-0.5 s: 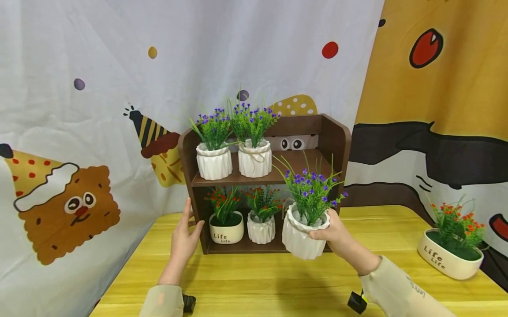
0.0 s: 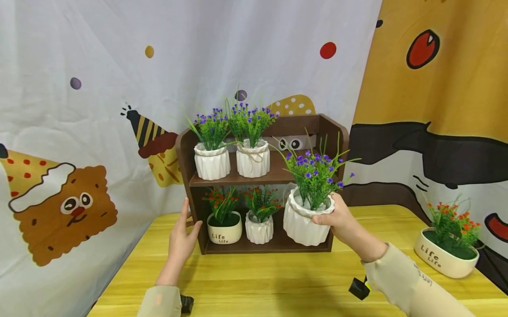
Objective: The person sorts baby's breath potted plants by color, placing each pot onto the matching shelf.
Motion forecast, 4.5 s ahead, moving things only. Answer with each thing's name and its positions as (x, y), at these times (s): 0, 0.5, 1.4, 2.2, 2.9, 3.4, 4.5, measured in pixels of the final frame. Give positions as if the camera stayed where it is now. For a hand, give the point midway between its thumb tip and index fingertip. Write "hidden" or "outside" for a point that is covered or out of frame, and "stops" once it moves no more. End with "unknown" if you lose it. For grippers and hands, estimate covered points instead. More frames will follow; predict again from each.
white ribbed pot with purple flowers: hidden (316, 177) (306, 145) (298, 143) stops

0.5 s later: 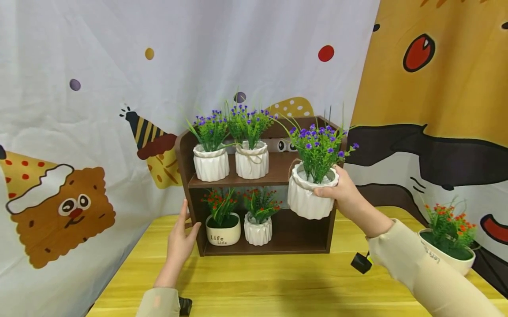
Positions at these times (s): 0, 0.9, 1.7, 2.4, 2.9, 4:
white ribbed pot with purple flowers: (314, 178) (304, 146) (297, 145) stops
right hand: (312, 179) (302, 143) (297, 140) (299, 141) (299, 142) (326, 161)

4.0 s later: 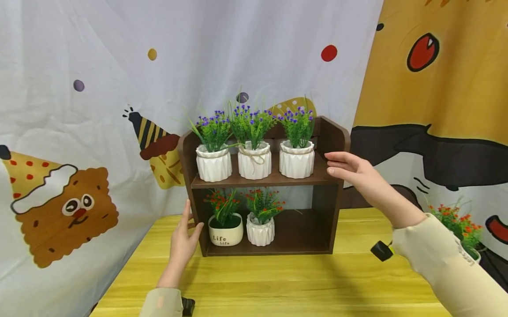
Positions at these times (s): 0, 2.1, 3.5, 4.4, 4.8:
cream oval 'Life' pot with orange flowers: (460, 236) (460, 236) (447, 247) (437, 229) (435, 221)

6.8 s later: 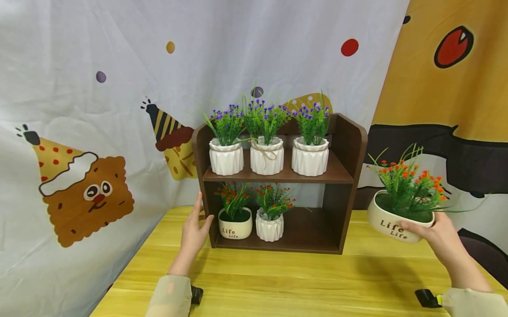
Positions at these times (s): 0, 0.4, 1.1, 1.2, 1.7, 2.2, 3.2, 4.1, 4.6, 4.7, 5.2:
cream oval 'Life' pot with orange flowers: (403, 207) (395, 210) (378, 216) (377, 217) (363, 222) (349, 228) (328, 231) (319, 228) (313, 227) stops
right hand: (408, 214) (398, 224) (383, 230) (381, 231) (370, 237) (355, 242) (333, 236) (324, 231) (317, 230) stops

